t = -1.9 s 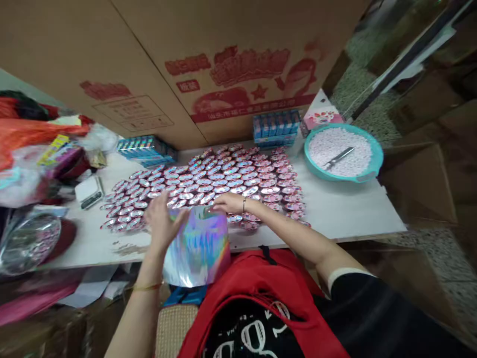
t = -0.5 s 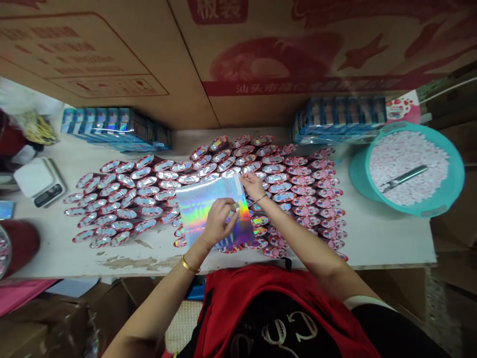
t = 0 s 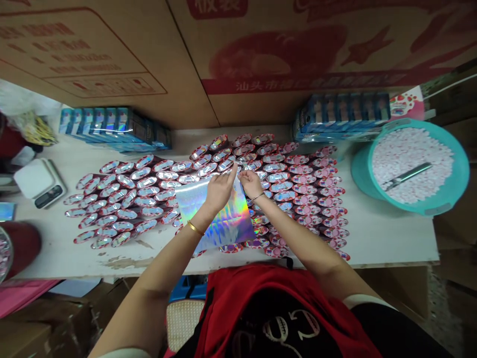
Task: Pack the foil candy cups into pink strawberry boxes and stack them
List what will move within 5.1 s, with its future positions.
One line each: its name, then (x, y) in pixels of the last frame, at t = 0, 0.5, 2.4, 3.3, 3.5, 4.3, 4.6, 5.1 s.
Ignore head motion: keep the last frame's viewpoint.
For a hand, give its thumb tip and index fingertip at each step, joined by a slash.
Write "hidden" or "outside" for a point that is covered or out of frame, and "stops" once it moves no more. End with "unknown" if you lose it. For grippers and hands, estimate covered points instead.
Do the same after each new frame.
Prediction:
holographic sticker strip: (242, 215) (250, 226) hidden hidden hidden hidden hidden hidden
holographic sticker strip: (237, 166) (212, 209) (297, 250) (289, 243) (289, 243) hidden hidden hidden
left hand: (228, 181)/(236, 166) (242, 229)/(214, 207) (286, 247)/(282, 249) (280, 238)/(278, 239) (276, 237)/(269, 228) (221, 186)/(218, 182) (221, 186)/(224, 180) (218, 195)/(214, 185)
right hand: (237, 174)/(240, 177) (266, 186)/(254, 187) (306, 250)/(302, 251) (296, 242)/(294, 241) (301, 245)/(300, 231) (235, 187)/(239, 174) (233, 184)/(234, 188) (237, 175)/(242, 182)

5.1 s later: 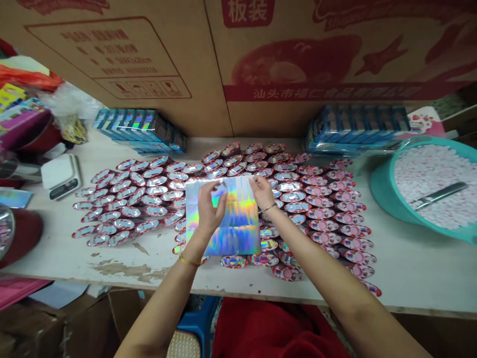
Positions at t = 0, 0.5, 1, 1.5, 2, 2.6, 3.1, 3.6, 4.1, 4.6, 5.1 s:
holographic sticker sheet: (223, 216) (225, 215) (226, 209) (226, 209) (226, 209) (226, 209) (226, 209) (226, 212) (224, 223) (245, 220) (250, 217)
holographic sticker strip: (218, 191) (250, 223) (290, 264) (296, 276) (293, 273) hidden hidden hidden hidden hidden hidden
holographic sticker strip: hidden (239, 180) (255, 226) (267, 236) (276, 244) (337, 278) (327, 261) hidden hidden hidden hidden
left hand: (226, 195)/(224, 183) (232, 200)/(234, 184) (280, 260)/(250, 236) (288, 273)/(268, 252) (285, 271)/(271, 249) (327, 275)/(321, 278) (317, 254)/(315, 256) (244, 201)/(238, 187) (226, 190)/(220, 183) (241, 183)/(246, 179) (247, 187)/(245, 173)
right hand: (248, 177)/(252, 186) (248, 173)/(251, 183) (321, 251)/(295, 248) (304, 274)/(308, 283) (304, 273)/(306, 269) (350, 280)/(341, 284) (338, 266)/(337, 269) (327, 254)/(326, 240) (239, 188)/(238, 173) (251, 175)/(249, 180) (260, 174)/(257, 178)

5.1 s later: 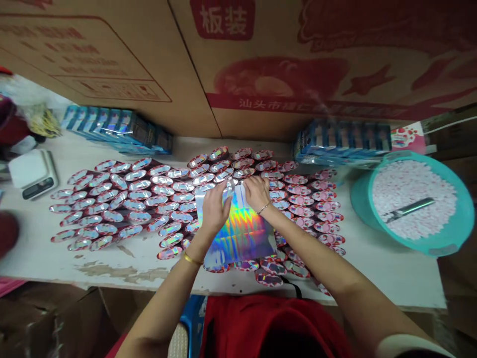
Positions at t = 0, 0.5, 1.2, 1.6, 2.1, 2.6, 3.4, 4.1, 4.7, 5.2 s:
holographic sticker sheet: (236, 225) (234, 224) (231, 223) (231, 223) (231, 223) (231, 223) (231, 223) (236, 226) (246, 231) (246, 230)
holographic sticker strip: (228, 194) (251, 198) (285, 204) (301, 174) (298, 175) hidden hidden hidden hidden hidden
holographic sticker strip: hidden (240, 184) (260, 181) (283, 152) (284, 154) (295, 168) (286, 165) hidden hidden hidden
left hand: (232, 199)/(230, 184) (231, 208)/(237, 192) (277, 204)/(256, 186) (294, 174)/(281, 155) (290, 175)/(282, 156) (289, 166)/(285, 170) (280, 163)/(274, 156) (238, 192)/(233, 188) (235, 202)/(238, 198) (231, 199)/(232, 182)
right hand: (246, 183)/(243, 187) (245, 183)/(241, 186) (294, 199)/(292, 209) (307, 174)/(306, 179) (307, 176)/(307, 173) (303, 160)/(298, 168) (294, 165)/(289, 157) (287, 171)/(283, 164) (247, 191)/(246, 195) (248, 189)/(248, 194)

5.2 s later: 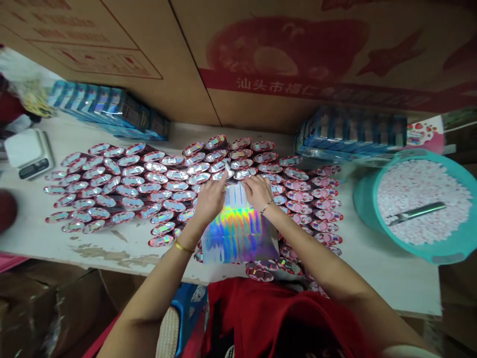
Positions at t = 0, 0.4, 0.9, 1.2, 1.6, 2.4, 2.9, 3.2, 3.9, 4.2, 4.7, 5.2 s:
holographic sticker strip: (228, 171) (224, 199) (256, 212) (295, 198) (303, 180) hidden hidden hidden hidden hidden hidden hidden
holographic sticker strip: hidden hidden (226, 185) (269, 175) (286, 156) (310, 182) (303, 191) (303, 192) hidden hidden hidden hidden
left hand: (224, 191)/(226, 173) (222, 204)/(218, 186) (251, 207)/(224, 187) (287, 196)/(267, 175) (292, 178)/(284, 159) (303, 184)/(297, 185) (293, 190)/(291, 191) (290, 188)/(286, 179) (217, 195)/(214, 192) (215, 198)/(215, 194) (219, 223)/(221, 220) (212, 203)/(220, 188)
right hand: (243, 181)/(243, 186) (242, 182)/(242, 185) (265, 217)/(263, 211) (307, 198)/(302, 207) (312, 179)/(307, 184) (322, 183)/(313, 184) (312, 192)/(310, 197) (317, 194)/(318, 182) (220, 191)/(219, 183) (221, 192)/(224, 194) (226, 186)/(228, 190) (224, 186)/(225, 189)

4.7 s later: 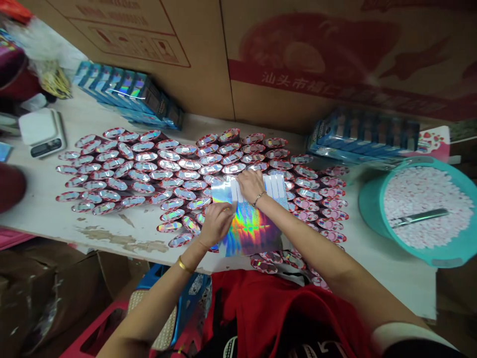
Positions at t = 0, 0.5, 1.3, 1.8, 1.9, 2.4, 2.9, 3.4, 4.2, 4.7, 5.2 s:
holographic sticker strip: (234, 207) (240, 209) (254, 215) (304, 213) (310, 211) (309, 201) (323, 202) hidden hidden hidden hidden
holographic sticker strip: hidden (234, 177) (222, 196) (289, 182) (294, 182) (301, 175) (315, 196) (324, 213) (309, 213) hidden hidden
left hand: (230, 211)/(232, 208) (223, 192)/(232, 178) (247, 215)/(216, 193) (297, 210)/(282, 188) (302, 207)/(290, 185) (300, 197)/(297, 176) (317, 203)/(312, 200) (314, 211)/(309, 213) (300, 211)/(299, 211) (214, 191)/(212, 182) (216, 201)/(213, 197)
right hand: (237, 177)/(238, 182) (236, 178)/(236, 181) (274, 218)/(264, 214) (318, 213)/(315, 218) (321, 211)/(319, 217) (320, 202)/(317, 204) (341, 209)/(334, 204) (338, 216)/(326, 216) (319, 211)/(316, 209) (283, 203)/(281, 194) (219, 191)/(218, 184)

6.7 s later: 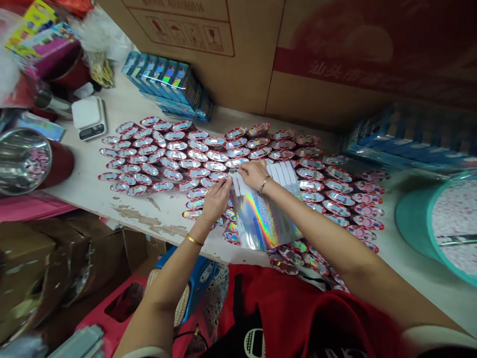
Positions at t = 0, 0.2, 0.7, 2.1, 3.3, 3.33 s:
holographic sticker sheet: (265, 205) (262, 201) (263, 195) (263, 195) (264, 200) (263, 199)
holographic sticker strip: (230, 177) (221, 197) (293, 246) hidden hidden hidden
holographic sticker strip: hidden hidden (256, 206) (348, 242) hidden hidden
left hand: (228, 192)/(232, 176) (224, 197)/(211, 180) (290, 244)/(258, 214) (347, 245)/(339, 241) (246, 199)/(232, 192) (241, 197)/(228, 193)
right hand: (239, 168)/(239, 175) (238, 166)/(238, 169) (309, 242)/(296, 241) (368, 245)/(350, 241) (312, 202)/(313, 193) (305, 198)/(307, 191)

